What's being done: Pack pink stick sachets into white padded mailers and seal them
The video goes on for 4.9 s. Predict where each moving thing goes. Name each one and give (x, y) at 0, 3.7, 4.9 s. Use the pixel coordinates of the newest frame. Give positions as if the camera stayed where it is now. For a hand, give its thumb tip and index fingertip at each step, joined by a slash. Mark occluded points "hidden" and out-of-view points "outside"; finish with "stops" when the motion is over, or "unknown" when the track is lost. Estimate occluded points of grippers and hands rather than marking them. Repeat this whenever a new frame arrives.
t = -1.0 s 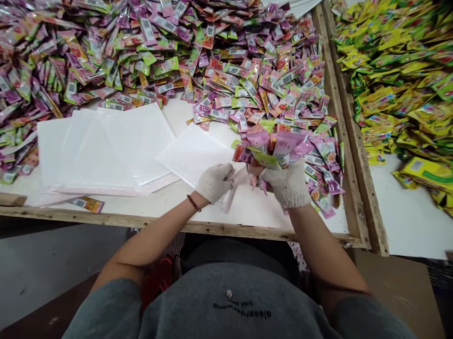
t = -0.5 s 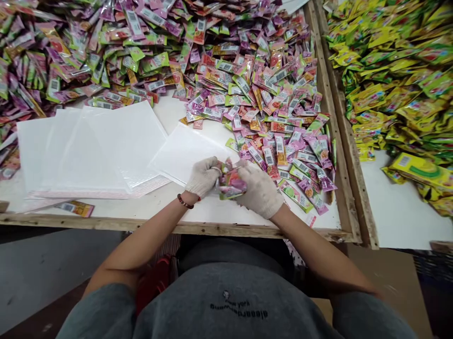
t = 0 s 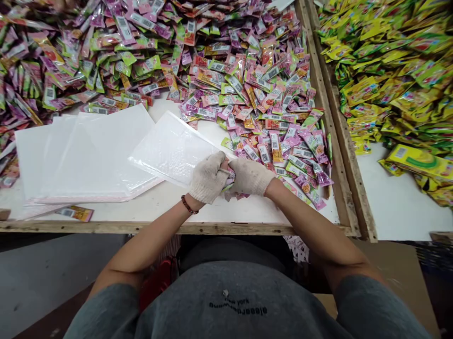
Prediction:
white padded mailer: (178, 153) (208, 158) (208, 149)
left hand: (223, 162)/(222, 170) (227, 168)/(231, 161) (223, 180)/(221, 176)
right hand: (228, 194)/(225, 178) (214, 195)/(208, 191) (287, 190)/(277, 180)

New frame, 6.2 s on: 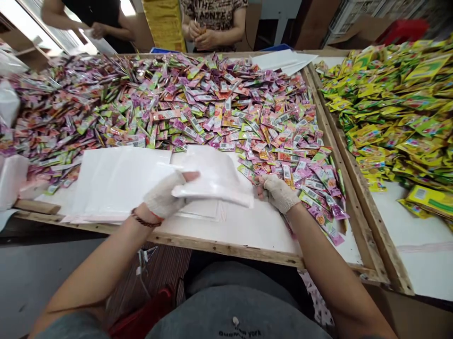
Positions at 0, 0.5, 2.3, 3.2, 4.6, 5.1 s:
bunch of pink stick sachets: hidden hidden hidden (242, 155) (243, 165) (240, 217)
right hand: (254, 179)/(256, 182) (253, 186)/(252, 182) (282, 188)/(274, 181) (264, 165)/(259, 162) (267, 190)/(266, 183) (279, 197)/(277, 189)

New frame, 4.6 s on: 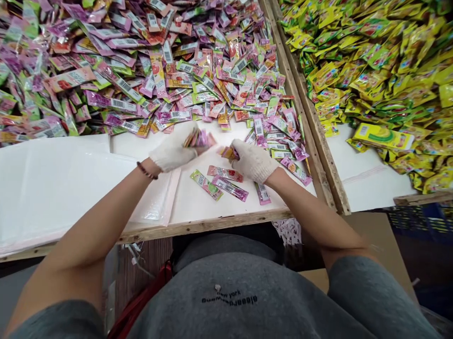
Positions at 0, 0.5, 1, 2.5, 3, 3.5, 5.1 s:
bunch of pink stick sachets: (198, 139) (208, 196) (226, 190) (226, 179) (193, 152) (180, 151) (199, 152)
left hand: (202, 153)/(202, 147) (207, 189)/(212, 191) (218, 186)/(220, 188) (221, 175)/(224, 173) (208, 150)/(195, 151) (195, 146)/(185, 147) (189, 145)/(192, 148)
right hand: (231, 161)/(230, 155) (243, 166)/(240, 158) (250, 189)/(248, 185) (258, 164)/(254, 162) (225, 135)/(218, 124) unknown

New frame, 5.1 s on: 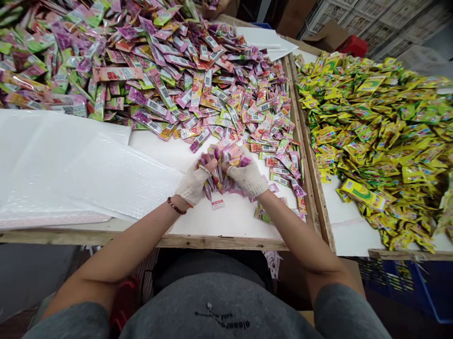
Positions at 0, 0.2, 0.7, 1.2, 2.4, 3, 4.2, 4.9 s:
white padded mailer: (134, 181) (134, 181) (137, 188) (162, 179) (161, 171) (161, 170) (153, 162) (152, 161)
bunch of pink stick sachets: (221, 168) (220, 178) hidden hidden (206, 199) (209, 205) (205, 205) (207, 193)
left hand: (219, 160)/(215, 162) (205, 152)/(224, 159) (180, 196)/(174, 193) (190, 200)/(192, 197) (191, 186)/(192, 190) (205, 188)/(205, 192) (200, 184)/(199, 189) (197, 183)/(198, 186)
right hand: (219, 168)/(221, 154) (197, 191)/(208, 157) unknown

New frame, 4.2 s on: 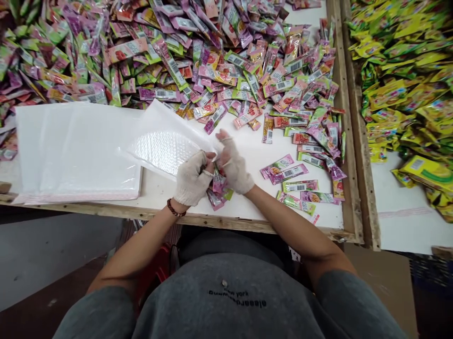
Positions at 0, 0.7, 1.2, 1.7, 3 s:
white padded mailer: (167, 143) (164, 147) (161, 150) (221, 97) (207, 153)
bunch of pink stick sachets: (219, 185) (222, 173) (229, 144) (232, 48) hidden
left hand: (212, 163)/(212, 169) (210, 163)/(211, 165) (205, 125)/(199, 134) outside/(185, 43) (229, 161)/(231, 149)
right hand: (217, 150)/(214, 139) (230, 166)/(226, 160) (224, 147)/(227, 150) (270, 24)/(285, 40) (216, 192)/(208, 190)

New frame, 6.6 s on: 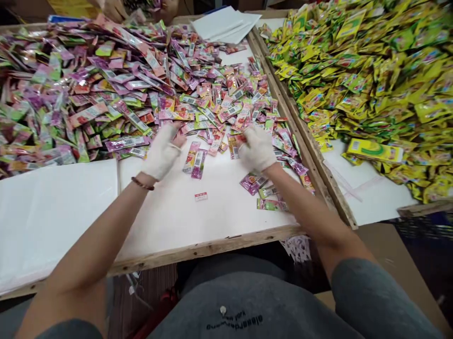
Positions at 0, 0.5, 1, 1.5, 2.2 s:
loose cluster of pink and green sachets: (216, 139) (219, 170) (224, 182) (219, 184) (223, 185)
right hand: (236, 143)/(238, 136) (219, 171)/(215, 153) (257, 164)/(255, 156) (238, 173)/(238, 173) (233, 149)/(231, 146)

